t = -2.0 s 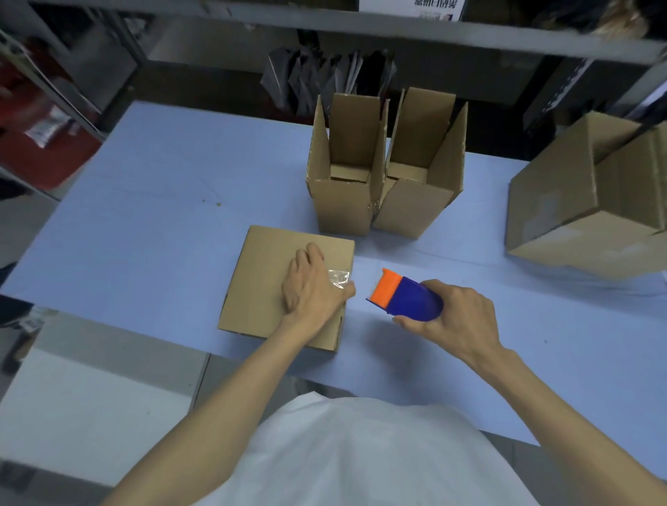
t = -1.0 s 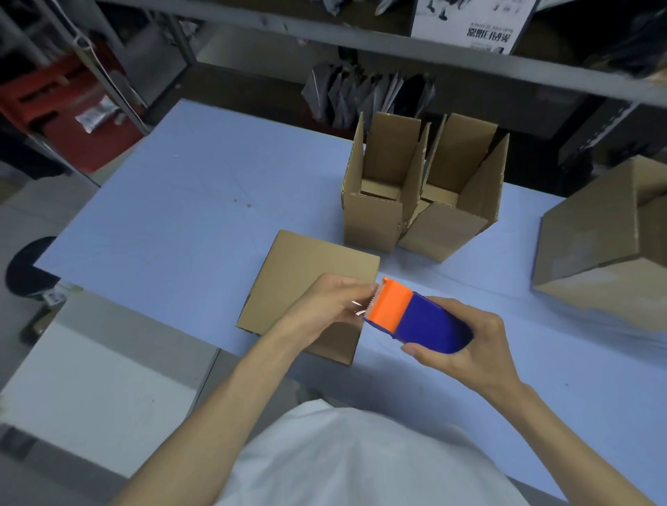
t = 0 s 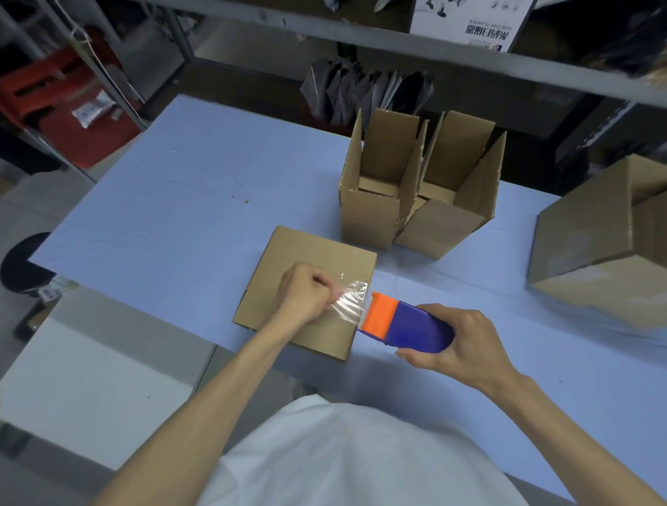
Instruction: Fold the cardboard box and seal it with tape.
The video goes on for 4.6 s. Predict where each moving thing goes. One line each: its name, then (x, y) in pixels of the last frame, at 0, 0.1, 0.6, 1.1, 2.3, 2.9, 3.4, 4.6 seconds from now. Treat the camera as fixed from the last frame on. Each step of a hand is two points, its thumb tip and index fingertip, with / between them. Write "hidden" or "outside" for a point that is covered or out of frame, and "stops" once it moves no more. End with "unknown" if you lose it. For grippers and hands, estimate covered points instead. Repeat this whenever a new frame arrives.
small brown cardboard box: (305, 292) (305, 292) (305, 292) (306, 292) (303, 290) (306, 289) (327, 290) (358, 302)
orange and blue tape dispenser: (406, 324) (415, 329) (416, 321) (415, 323) (417, 316) (428, 298) (450, 303) (450, 303)
left hand: (338, 295)/(335, 297) (324, 291)/(323, 295) (347, 297)/(337, 297) (344, 300)/(339, 300) (353, 296)/(354, 290) (369, 272)/(370, 240) (348, 237)/(335, 207) (362, 257)/(347, 241)
right hand: (401, 351)/(410, 316) (411, 355)/(419, 321) (411, 344)/(426, 317) (411, 346)/(426, 322) (409, 331)/(430, 316) (423, 324)/(429, 290) (387, 295)/(385, 295) (362, 273)/(366, 264)

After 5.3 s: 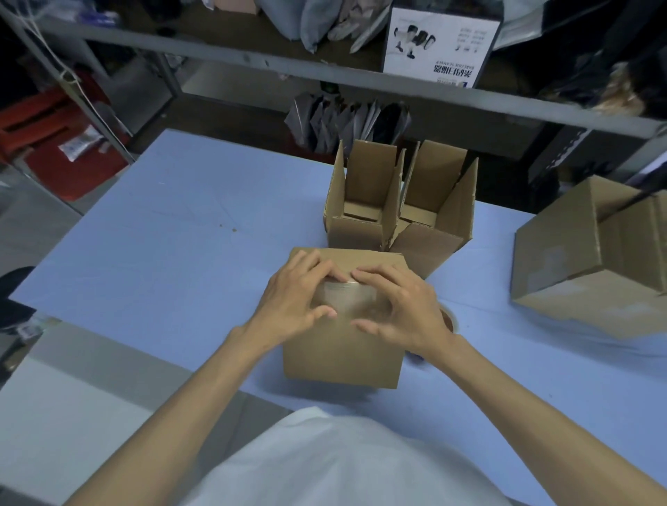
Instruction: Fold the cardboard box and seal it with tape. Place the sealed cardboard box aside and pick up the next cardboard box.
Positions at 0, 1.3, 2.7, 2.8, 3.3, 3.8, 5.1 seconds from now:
small brown cardboard box: (345, 321) (594, 262) (494, 241) (493, 242) (516, 224) (511, 228) (511, 228)
small brown cardboard box: (434, 209) (434, 209) (434, 209) (434, 209) (436, 205) (477, 255) (294, 331)
left hand: (342, 312)/(342, 278) outside/(666, 171) (509, 203)/(506, 180) (509, 187)/(506, 165) (431, 226)/(443, 230) (494, 207)/(507, 167) (344, 288)/(346, 284)
right hand: (349, 314)/(355, 275) outside (556, 228)/(576, 190) (560, 222)/(579, 194) (510, 224)/(510, 204) (511, 198)/(511, 177) (347, 305)/(343, 316)

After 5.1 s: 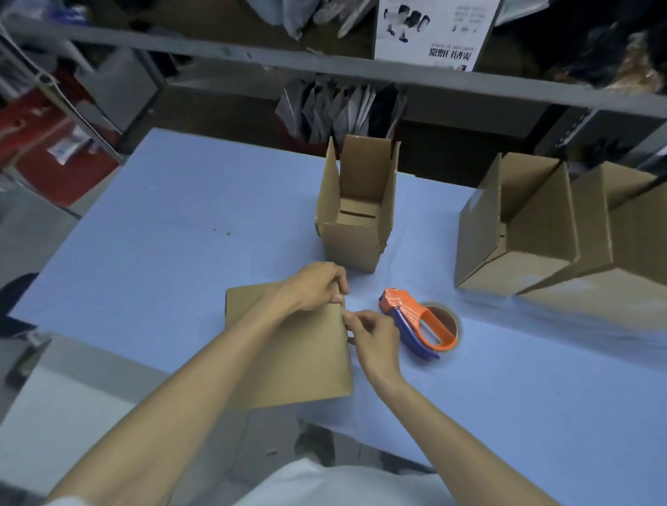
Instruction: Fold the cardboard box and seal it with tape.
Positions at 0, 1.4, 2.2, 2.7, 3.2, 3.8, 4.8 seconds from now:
orange and blue tape dispenser: (420, 323) (417, 316) (416, 339) (392, 337) (397, 339) (391, 334) (400, 335)
small brown cardboard box: (292, 344) (289, 333) (287, 315) stops
left hand: (341, 296)/(344, 292) (344, 340)/(313, 292) (366, 335)/(383, 337) (357, 324)/(368, 326) (361, 325)/(368, 315) (346, 318)/(353, 321) (325, 317)/(325, 320)
right hand: (345, 315)/(341, 327) (402, 342)/(428, 323) (413, 371)/(423, 357) (396, 370)/(396, 339) (407, 371)/(400, 340) (384, 373)/(401, 318) (398, 366)/(403, 325)

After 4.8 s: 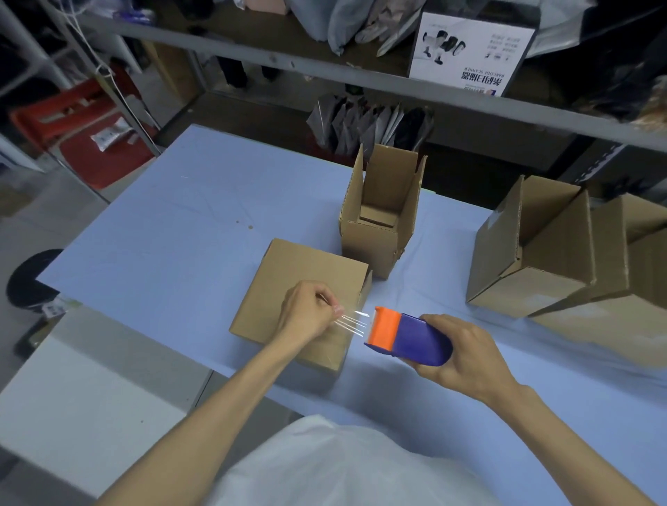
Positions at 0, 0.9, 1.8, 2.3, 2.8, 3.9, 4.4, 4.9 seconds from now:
orange and blue tape dispenser: (409, 337) (421, 340) (406, 344) (372, 332) (416, 330) (431, 313) (428, 311) (420, 310)
left hand: (337, 310)/(337, 312) (337, 309)/(326, 314) (341, 322)/(324, 310) (345, 331)/(341, 317) (341, 333)/(353, 334) (372, 281)/(386, 301) (367, 288)/(384, 302) (375, 296)/(373, 293)
right hand: (405, 365)/(414, 326) (412, 357)/(428, 331) (398, 360)/(417, 335) (363, 342)/(394, 332) (399, 343)/(433, 329) (421, 327)/(431, 286) (433, 325)/(431, 281) (417, 332)/(424, 280)

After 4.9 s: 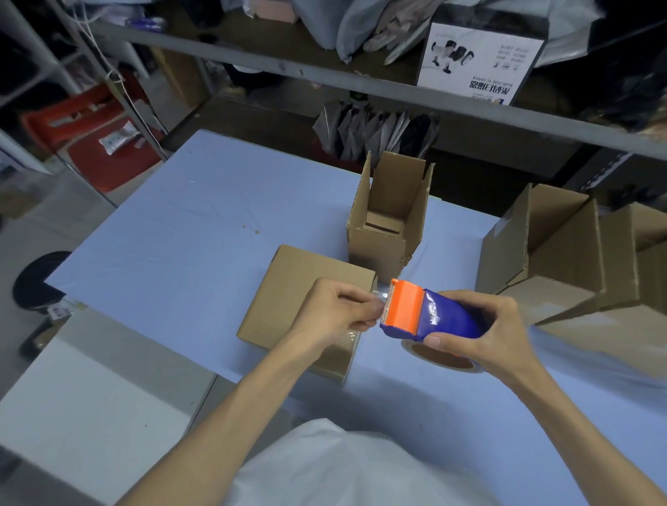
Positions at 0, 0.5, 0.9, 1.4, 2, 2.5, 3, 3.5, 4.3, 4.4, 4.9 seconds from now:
orange and blue tape dispenser: (431, 319) (410, 317) (438, 320) (432, 315) (425, 317) (417, 319) (390, 307) (425, 299) (451, 328) (457, 345) (457, 345)
small brown cardboard box: (306, 310) (306, 310) (306, 310) (306, 310) (309, 308) (307, 309) (308, 308) (309, 311) (308, 315) (316, 311) (363, 320)
left hand: (384, 304)/(382, 300) (356, 304)/(357, 310) (339, 289)/(333, 298) (339, 293)/(336, 296) (336, 296)/(326, 293) (348, 314)/(353, 296) (352, 311)/(360, 297) (360, 312)/(361, 310) (372, 295)/(368, 277) (371, 276)/(368, 265) (356, 307)/(317, 294)
right hand: (428, 341)/(435, 289) (402, 349)/(408, 308) (427, 347)/(440, 314) (421, 345)/(437, 308) (415, 344)/(433, 308) (406, 344)/(423, 311) (382, 326)/(397, 303) (399, 315)/(426, 297) (390, 356)/(399, 340) (377, 347)/(387, 348) (353, 321)/(415, 280)

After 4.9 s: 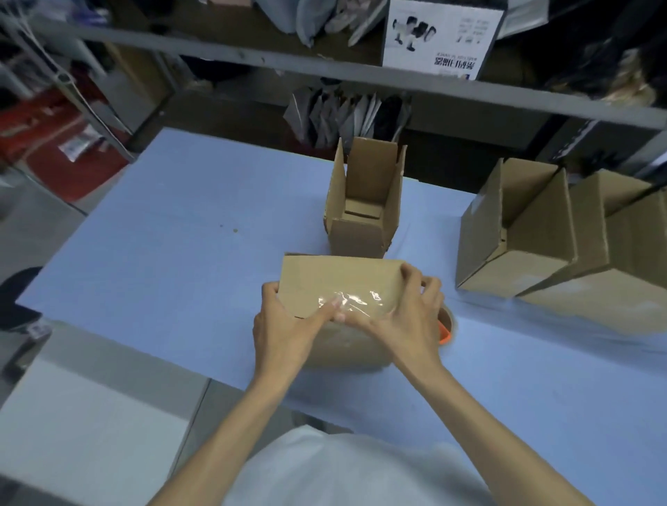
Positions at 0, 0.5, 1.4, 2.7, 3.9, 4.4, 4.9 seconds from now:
small brown cardboard box: (344, 311) (333, 318) (332, 319) (329, 308) (350, 309) (362, 327) (332, 357)
left hand: (337, 298)/(297, 289) (333, 301)/(293, 291) (321, 287)/(286, 281) (322, 310)/(324, 278) (316, 292)/(322, 289) (344, 323)/(344, 280) (344, 290)/(333, 290)
right hand: (335, 312)/(395, 265) (344, 300)/(391, 266) (353, 281)/(385, 256) (344, 316)/(345, 276) (405, 279)/(418, 244) (389, 287)/(379, 272) (380, 292)/(378, 287)

